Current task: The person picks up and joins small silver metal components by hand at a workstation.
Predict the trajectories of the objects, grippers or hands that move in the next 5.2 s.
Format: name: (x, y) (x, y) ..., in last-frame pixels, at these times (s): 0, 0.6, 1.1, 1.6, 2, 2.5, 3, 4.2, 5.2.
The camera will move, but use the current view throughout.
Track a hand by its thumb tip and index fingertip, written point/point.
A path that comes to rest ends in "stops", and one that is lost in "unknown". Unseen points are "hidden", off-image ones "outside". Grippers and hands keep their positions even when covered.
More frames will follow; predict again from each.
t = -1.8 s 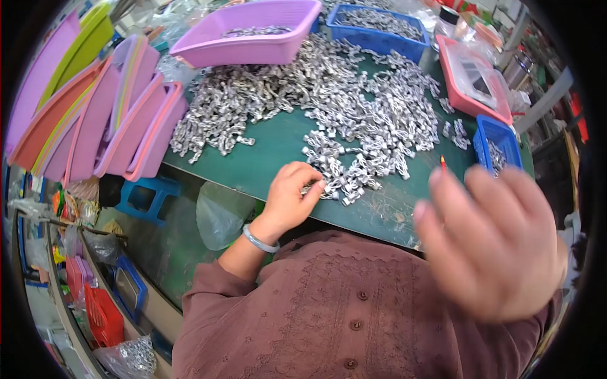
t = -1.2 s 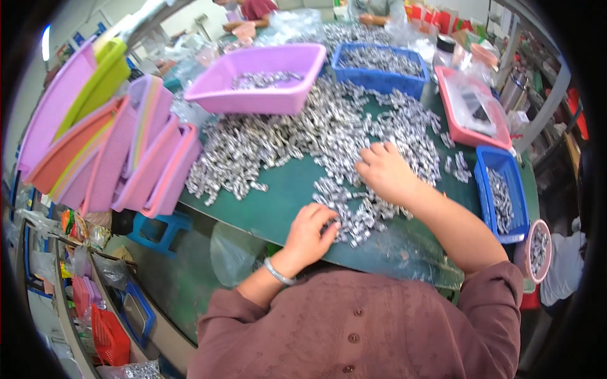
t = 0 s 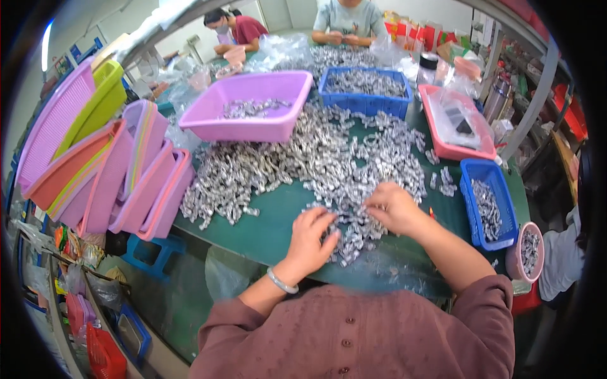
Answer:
small silver metal component: hidden (361, 226) (357, 227) (361, 232) (354, 230) (356, 231) (355, 226) (320, 233) (327, 235)
left hand: (335, 234)/(333, 216) (358, 231)/(362, 220) (354, 231)/(357, 222) (359, 237)/(361, 226) (346, 223)/(347, 224) (349, 222)/(352, 230) (342, 219)/(350, 219) (336, 230)/(339, 222) (348, 227)/(348, 232)
right hand: (371, 212)/(368, 207) (364, 230)/(356, 226) (363, 233)/(356, 232) (361, 235)/(354, 233) (365, 231)/(355, 221) (369, 231)/(356, 219) (366, 232)/(359, 216) (371, 234)/(368, 226) (366, 231)/(358, 225)

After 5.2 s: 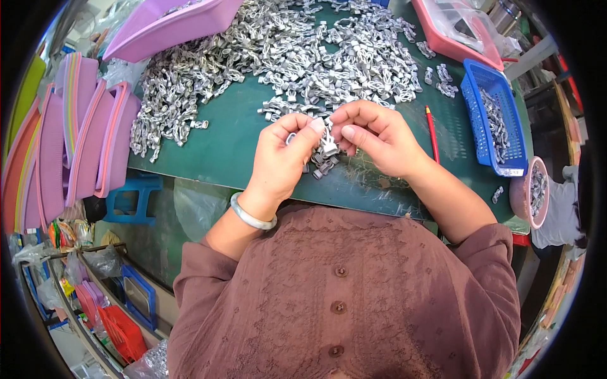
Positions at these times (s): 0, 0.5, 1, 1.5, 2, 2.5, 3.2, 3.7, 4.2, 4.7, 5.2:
small silver metal component: (290, 139) (289, 137) (289, 134) (305, 149) hidden hidden hidden hidden hidden hidden hidden
small silver metal component: (327, 138) (321, 135) (326, 127) (326, 129) (284, 124) (313, 142) (305, 133) hidden hidden hidden hidden
small silver metal component: hidden hidden hidden hidden (338, 143) (338, 139) (335, 148) (329, 139) (327, 130) (316, 132) hidden
left hand: (318, 125)/(320, 133) (313, 119)/(311, 133) (313, 116)/(317, 118) (302, 118)/(323, 110) (299, 124)/(300, 112) (334, 147)/(327, 137) (326, 130)/(326, 133) (322, 122)/(318, 135) (310, 118)/(318, 116) (298, 115)/(317, 114) (294, 125)/(295, 112)
right hand: (345, 131)/(333, 122) (345, 132)/(331, 119) (342, 134)/(332, 113) (338, 143)/(339, 104) (347, 146)/(337, 135) (344, 145)/(338, 116) (342, 139)/(333, 116) (346, 134)/(329, 118) (339, 138)/(332, 112) (341, 135)/(337, 109) (343, 141)/(337, 134)

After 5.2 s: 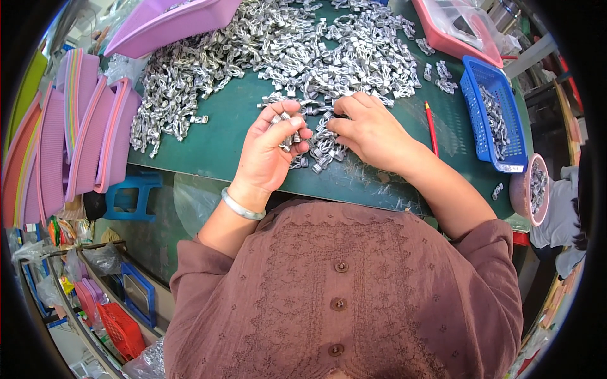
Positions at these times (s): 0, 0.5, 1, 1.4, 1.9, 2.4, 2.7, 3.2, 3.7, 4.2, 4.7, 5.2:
small silver metal component: hidden (327, 119) (328, 123) (335, 129) (328, 124) (326, 128) (326, 127) (326, 121) (319, 127) (331, 133) (336, 136) (338, 144)
handful of silver metal components: (287, 132) (296, 133) (302, 135) (309, 141) (301, 137) (305, 148) (305, 149) (311, 148) (306, 144) (307, 145) (313, 151) (317, 157)
left hand: (294, 119)/(294, 106) (329, 134)/(325, 105) (331, 133)/(330, 112) (341, 136)/(340, 118) (331, 133)/(329, 114) (311, 112)/(326, 121) (312, 115)/(324, 113) (316, 116)/(326, 108) (305, 108)/(323, 117) (337, 141)/(333, 123) (339, 145)/(336, 127) (338, 148)/(335, 134)
right hand: (342, 136)/(336, 129) (340, 120)/(328, 122) (339, 128)/(328, 135) (338, 132)/(325, 138) (339, 136)/(329, 144) (346, 146)/(328, 145) (343, 135)/(328, 141) (337, 133)/(338, 138) (341, 133)/(330, 134) (334, 144)/(325, 128) (335, 147)/(321, 132) (336, 149)/(319, 132)

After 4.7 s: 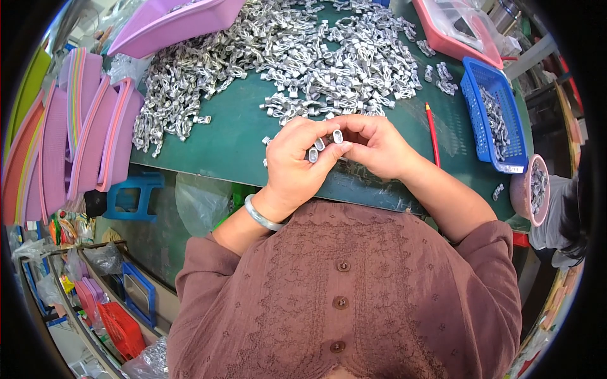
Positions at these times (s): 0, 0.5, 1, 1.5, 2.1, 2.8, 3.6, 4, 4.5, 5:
small silver metal component: hidden hidden hidden (329, 144) (335, 143) (329, 135) (327, 132) (327, 128) (329, 131) (329, 134)
handful of silver metal components: (315, 151) (318, 157) (290, 138) (278, 137) (309, 158) (292, 147) (302, 154) (303, 156) (297, 150) (293, 157)
left hand: (341, 145)/(337, 127) (339, 148)/(336, 134) (284, 116)/(291, 110) (303, 133)/(296, 122) (339, 152)/(332, 134) (323, 138)/(319, 125) (311, 119)/(322, 119) (308, 121)/(319, 126) (310, 120)/(316, 126) (307, 133)/(310, 135)
right hand: (336, 147)/(322, 133) (338, 150)/(320, 132) (340, 144)/(332, 137) (340, 146)/(340, 139) (340, 145)/(347, 137) (340, 149)/(341, 136) (357, 132)/(333, 119) unknown

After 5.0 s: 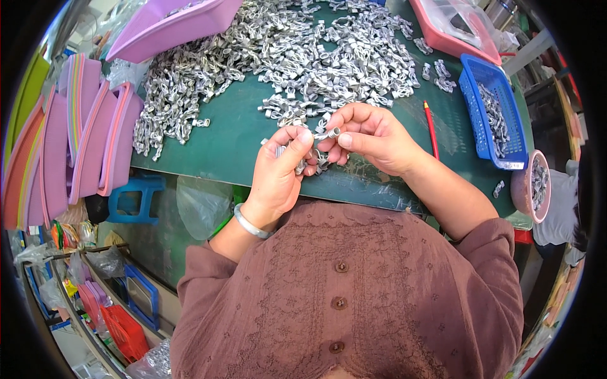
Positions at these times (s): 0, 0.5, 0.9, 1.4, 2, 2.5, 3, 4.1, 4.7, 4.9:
small silver metal component: (326, 135) (322, 147) (323, 148) (322, 154) (322, 161) (319, 161) (316, 152) hidden hidden hidden
handful of silver metal components: (291, 158) (285, 167) (286, 168) (296, 176) (297, 181) (288, 175) (281, 165) (285, 161) (300, 166) (299, 165)
left hand: (305, 134)/(308, 136) (303, 156)/(305, 152) (306, 160)/(304, 153) (322, 176)/(317, 170) (327, 184)/(318, 178) (319, 175)/(307, 168) (309, 159)/(296, 153) (305, 156)/(303, 145) (333, 159)/(325, 147) (330, 154)/(324, 146)
right hand: (341, 135)/(330, 128) (337, 144)/(324, 138) (336, 148)/(322, 139) (332, 153)/(318, 143) (333, 162)/(319, 152) (335, 162)/(321, 151) (334, 156)/(318, 130) (351, 155)/(351, 152) (338, 150)/(336, 144) (336, 150)/(334, 144)

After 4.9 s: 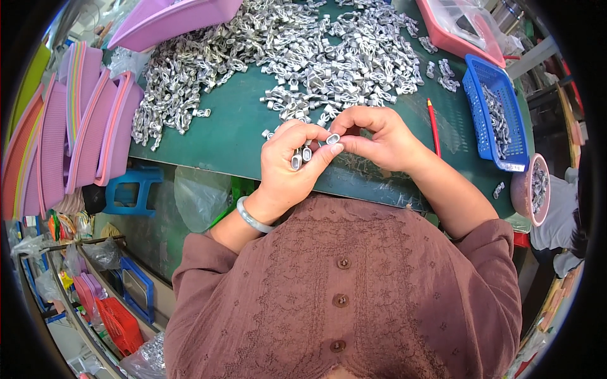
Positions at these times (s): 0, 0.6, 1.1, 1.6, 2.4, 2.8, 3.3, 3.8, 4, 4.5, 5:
small silver metal component: (332, 139) (328, 131) (327, 127) (330, 130) (333, 129) (327, 124) (326, 129) hidden hidden hidden hidden
handful of silver metal components: (301, 157) (304, 150) (295, 144) (290, 148) (296, 152) (293, 148) (299, 153) (192, 167) (174, 189) hidden hidden
left hand: (333, 147)/(327, 138) (317, 118)/(316, 129) (306, 116)/(312, 120) (325, 139)/(326, 128) (329, 142)/(326, 135) (319, 133)/(318, 124) (308, 124)/(326, 116) (175, 152)/(183, 138) (161, 175)/(165, 172) (194, 167)/(197, 161) (325, 131)/(323, 101)
right hand: (338, 143)/(337, 137) (350, 125)/(338, 119) (340, 135)/(335, 122) (338, 142)/(331, 124) (338, 144)/(329, 132) (339, 142)/(328, 128) (338, 144)/(333, 111) (340, 158)/(328, 149) (338, 156)/(334, 151) (338, 134)/(334, 128) (340, 141)/(337, 126)

